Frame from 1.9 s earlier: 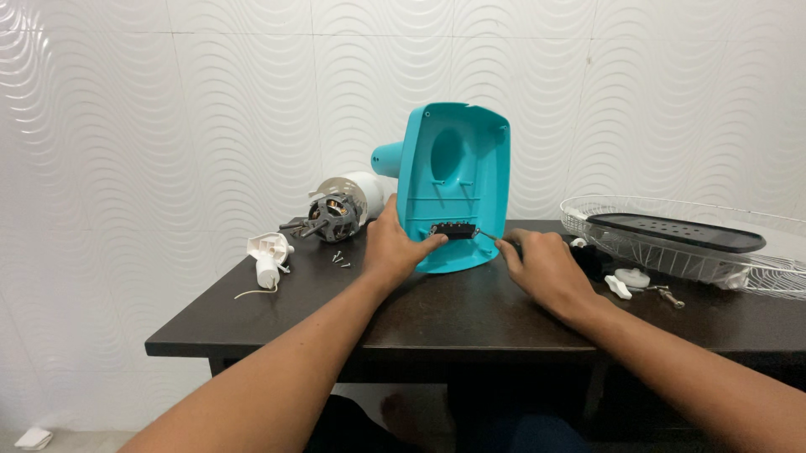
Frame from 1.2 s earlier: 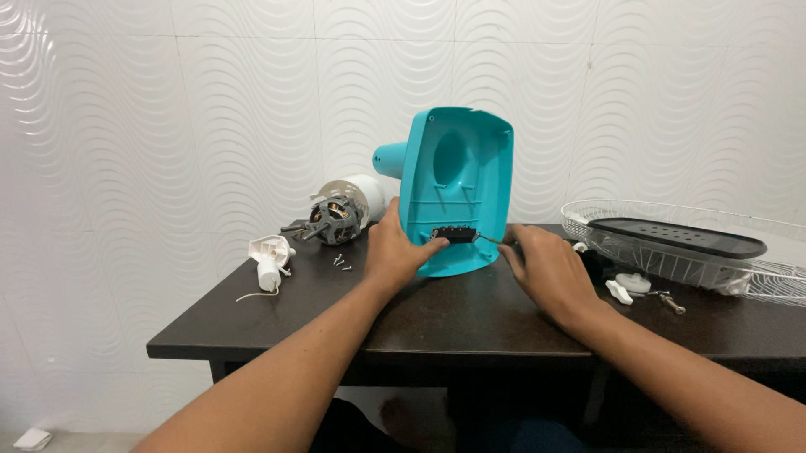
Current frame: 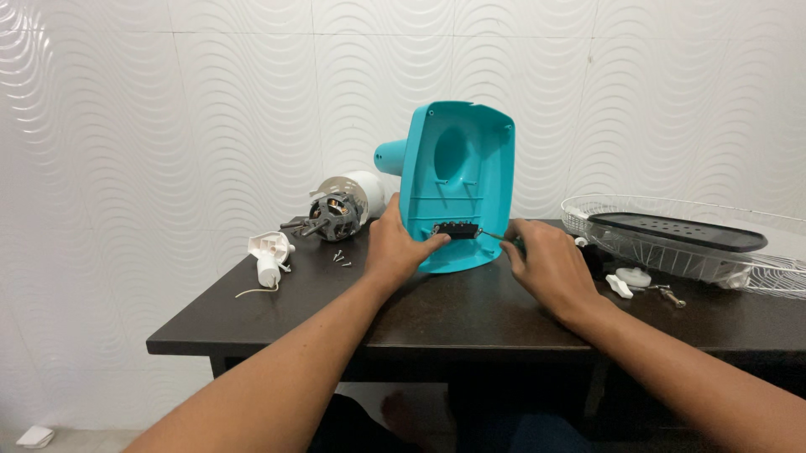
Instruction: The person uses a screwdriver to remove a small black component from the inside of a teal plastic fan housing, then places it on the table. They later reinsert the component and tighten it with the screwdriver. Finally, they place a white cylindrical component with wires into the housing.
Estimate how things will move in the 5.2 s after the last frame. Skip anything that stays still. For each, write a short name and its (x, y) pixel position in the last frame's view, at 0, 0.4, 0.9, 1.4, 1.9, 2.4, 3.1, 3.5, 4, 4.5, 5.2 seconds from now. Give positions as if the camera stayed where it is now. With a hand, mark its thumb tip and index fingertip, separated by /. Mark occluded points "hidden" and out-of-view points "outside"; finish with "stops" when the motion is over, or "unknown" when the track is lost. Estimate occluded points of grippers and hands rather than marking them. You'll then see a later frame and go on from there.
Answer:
green-handled screwdriver: (506, 240) (507, 242) (506, 242) (510, 244) (509, 242) (511, 243) (509, 246) (534, 237) (554, 245) (563, 235) (516, 245)
left hand: (447, 239)/(417, 201) (446, 242)/(418, 200) (446, 241)/(415, 200) (446, 241)/(415, 197) (444, 241)/(414, 200) (445, 241)/(416, 199) (452, 243)/(423, 201) (450, 243)/(424, 216) (442, 223)/(422, 221) (428, 234)/(420, 212) (443, 246)/(434, 224)
right hand: (503, 246)/(509, 238) (503, 244)/(509, 241) (499, 241)/(509, 241) (504, 250)/(509, 236) (501, 246)/(510, 237) (503, 246)/(506, 235) (513, 253)/(516, 244) (532, 251)/(528, 250) (549, 265)/(564, 262) (541, 252)/(554, 250) (484, 260)/(480, 251)

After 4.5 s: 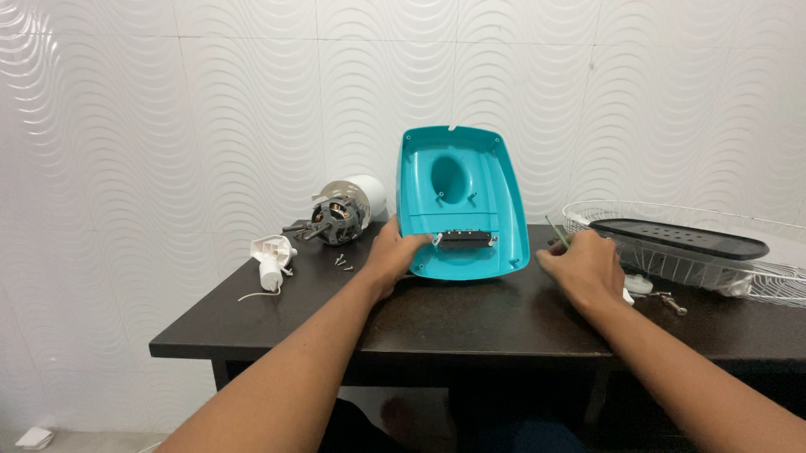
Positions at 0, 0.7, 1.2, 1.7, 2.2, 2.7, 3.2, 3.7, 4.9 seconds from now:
teal plastic fan housing: (461, 203) (467, 201) (482, 192) (496, 193) (503, 193) (506, 194) (499, 193) (499, 192) (506, 193)
green-handled screwdriver: (563, 239) (516, 249) (516, 249) (519, 247) (513, 248) (510, 249) (510, 252) (512, 247) (511, 245)
left hand: (429, 237)/(420, 215) (444, 249)/(435, 227) (450, 241)/(436, 210) (463, 249)/(444, 217) (469, 257)/(449, 226) (470, 257)/(449, 227) (469, 256)/(447, 220) (469, 254)/(443, 218) (470, 255)/(453, 222)
right hand: (541, 256)/(554, 254) (484, 263)/(480, 254) (477, 263)/(472, 249) (482, 256)/(477, 244) (481, 257)/(474, 245) (481, 256)/(475, 244) (483, 252)/(477, 238) (486, 250)/(496, 225) (481, 248)/(491, 222)

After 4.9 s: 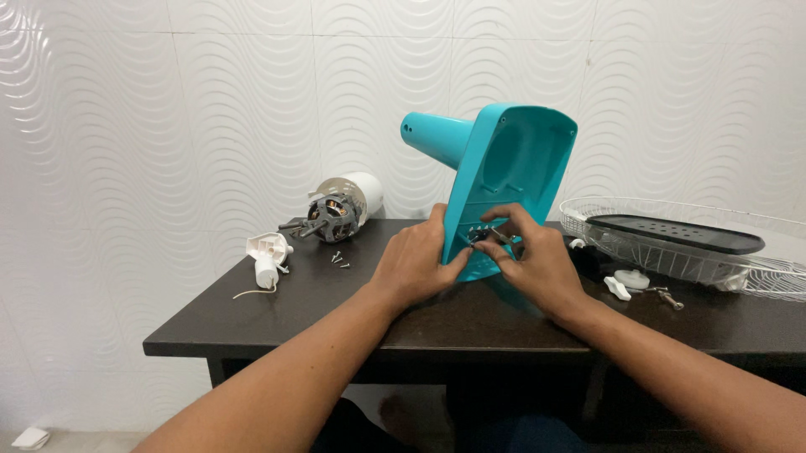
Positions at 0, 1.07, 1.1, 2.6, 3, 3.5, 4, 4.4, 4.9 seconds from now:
teal plastic fan housing: (504, 189) (477, 189) (477, 189) (460, 187) (459, 187) (460, 186) (462, 186) (469, 186) (460, 186)
green-handled screwdriver: (509, 242) (501, 241) (500, 241) (489, 250) stops
left hand: (468, 252)/(451, 219) (459, 243)/(432, 215) (458, 243)/(432, 215) (445, 237)/(420, 216) stops
right hand: (479, 245)/(489, 219) (487, 252)/(497, 233) (487, 249)/(496, 232) (480, 257)/(470, 239) (480, 255)/(470, 240) (482, 254)/(473, 239) (481, 252)/(483, 236) (476, 247)/(488, 249) (478, 252)/(486, 244)

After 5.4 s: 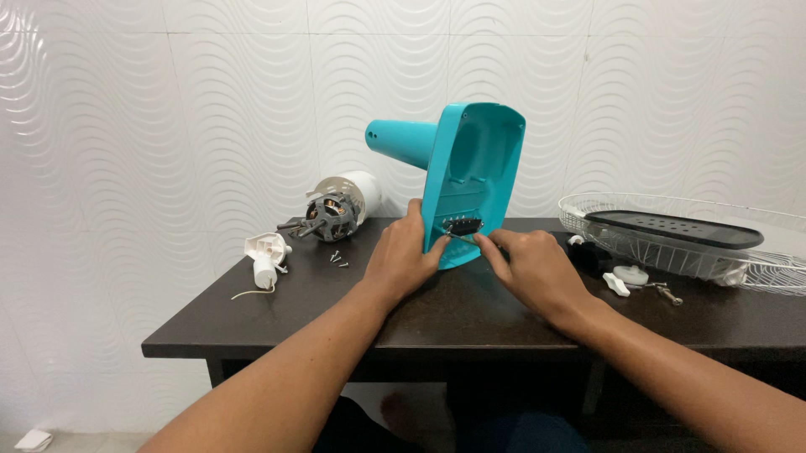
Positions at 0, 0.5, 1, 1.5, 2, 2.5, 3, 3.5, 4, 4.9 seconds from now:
right hand: (478, 242)/(485, 247) (478, 251)/(488, 241) (476, 245)/(486, 243) (473, 257)/(484, 241) (474, 247)/(487, 243) (482, 241)/(491, 248) (477, 251)/(482, 241) (480, 245)/(497, 254) (480, 260)/(491, 239) (476, 243)/(494, 251)

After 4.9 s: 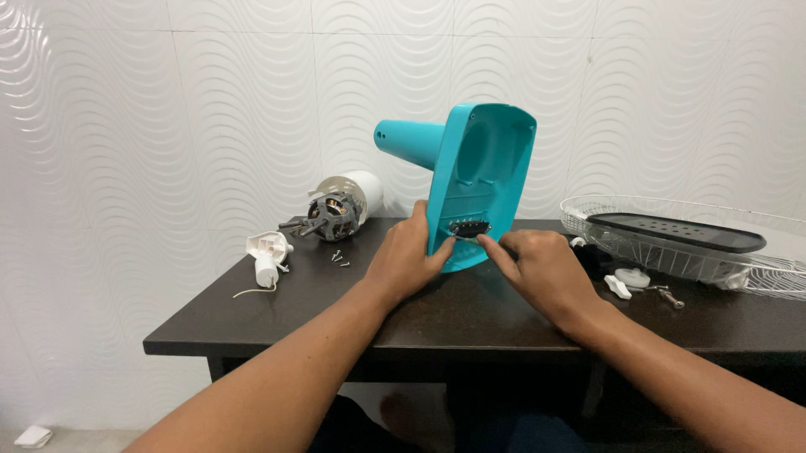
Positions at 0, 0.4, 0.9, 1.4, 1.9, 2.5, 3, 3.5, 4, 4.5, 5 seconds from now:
teal plastic fan housing: (477, 186) (470, 187) (470, 187) (483, 186) (473, 187) (466, 186) (468, 187) (463, 188) (455, 189) (483, 187) (470, 197)
green-handled screwdriver: (487, 245) (492, 253) (490, 243) (490, 246) (490, 249) (480, 241) (472, 242) (462, 238) (456, 238) (483, 248) (540, 216)
right hand: (479, 243)/(497, 252) (479, 262)/(491, 236) (477, 252)/(485, 242) (485, 245)/(490, 248) (478, 254)/(486, 246) (477, 253)/(481, 243) (478, 255)/(486, 246) (462, 246)/(473, 242) (457, 241)/(469, 242) (478, 258)/(489, 257) (525, 223)/(539, 209)

